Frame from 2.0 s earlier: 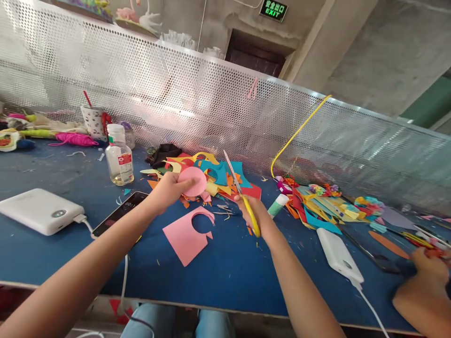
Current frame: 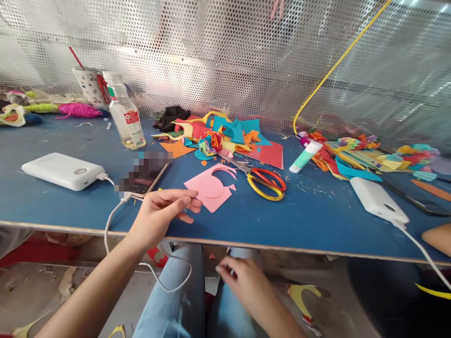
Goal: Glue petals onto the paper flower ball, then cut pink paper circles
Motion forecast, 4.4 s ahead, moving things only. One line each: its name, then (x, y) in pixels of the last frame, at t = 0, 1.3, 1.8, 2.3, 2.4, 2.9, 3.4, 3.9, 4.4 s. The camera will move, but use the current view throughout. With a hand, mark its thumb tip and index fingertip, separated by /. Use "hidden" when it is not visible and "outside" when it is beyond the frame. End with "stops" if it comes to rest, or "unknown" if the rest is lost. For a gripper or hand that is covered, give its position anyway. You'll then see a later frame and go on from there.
pink paper circles: (210, 188) (210, 188) (210, 188) (210, 188) (210, 188) (210, 188) (204, 173) (189, 164) (189, 164)
pink paper sheet with cut-outs: (209, 189) (209, 189) (209, 189) (209, 189) (209, 189) (213, 190) (207, 188) (224, 186) (224, 189)
left hand: (192, 197)/(197, 192) (200, 204)/(205, 192) (195, 203)/(201, 204) (200, 203)/(206, 212) (193, 200)/(200, 216) (213, 186)/(205, 179) (209, 170)/(205, 166) (223, 205)/(230, 186) (227, 183)/(216, 185)
right hand: (223, 266)/(219, 274) (208, 195)/(205, 201) (245, 188)/(249, 202) (252, 161)/(257, 171) (243, 164)/(249, 172) (235, 177)/(233, 176) (228, 191)/(223, 182) (243, 168)/(239, 161) (239, 196)/(241, 160)

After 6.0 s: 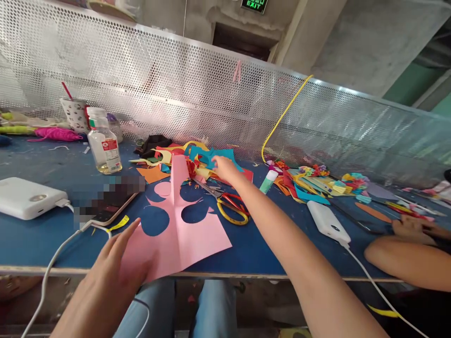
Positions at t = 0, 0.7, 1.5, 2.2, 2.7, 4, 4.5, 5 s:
blue and silver drawing compass: hidden hidden (181, 220) (184, 218) (183, 228) (179, 227) (169, 236) (173, 215)
right hand: (208, 165)/(207, 162) (242, 172)/(239, 172) (194, 208)/(190, 208) (197, 200)/(188, 206) (198, 203)/(186, 212) (190, 200)/(179, 211) (171, 210)/(162, 222) (182, 192)/(182, 198)

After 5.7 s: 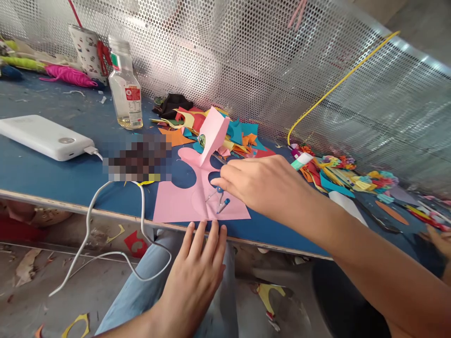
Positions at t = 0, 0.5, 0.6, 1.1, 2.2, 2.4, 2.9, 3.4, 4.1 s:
scissors with red and yellow handles: (253, 187) (253, 187) (253, 187) (253, 187) (253, 187) (253, 187) (253, 187) (253, 187) (273, 189)
pink paper sheet with cut-outs: (202, 189) (202, 189) (202, 189) (202, 189) (202, 189) (202, 189) (202, 189) (202, 189) (208, 178)
blue and silver drawing compass: (218, 199) (219, 198) (223, 198) (217, 179) (213, 198) (208, 193) (212, 176) (270, 151) (250, 155)
left hand: (225, 265)/(226, 231) (225, 265)/(226, 231) (226, 265)/(227, 231) (226, 263)/(226, 230) (227, 261)/(226, 229) (227, 262)/(225, 229) (227, 261)/(226, 228) (217, 219)/(208, 203) (205, 183)/(199, 180)
right hand: (217, 179)/(231, 181) (230, 182)/(242, 186) (235, 180)/(248, 185) (221, 157)/(221, 167) (228, 177)/(201, 163) (218, 172)/(192, 162) (220, 165)/(207, 154) (279, 148)/(280, 150) (253, 184)/(254, 181)

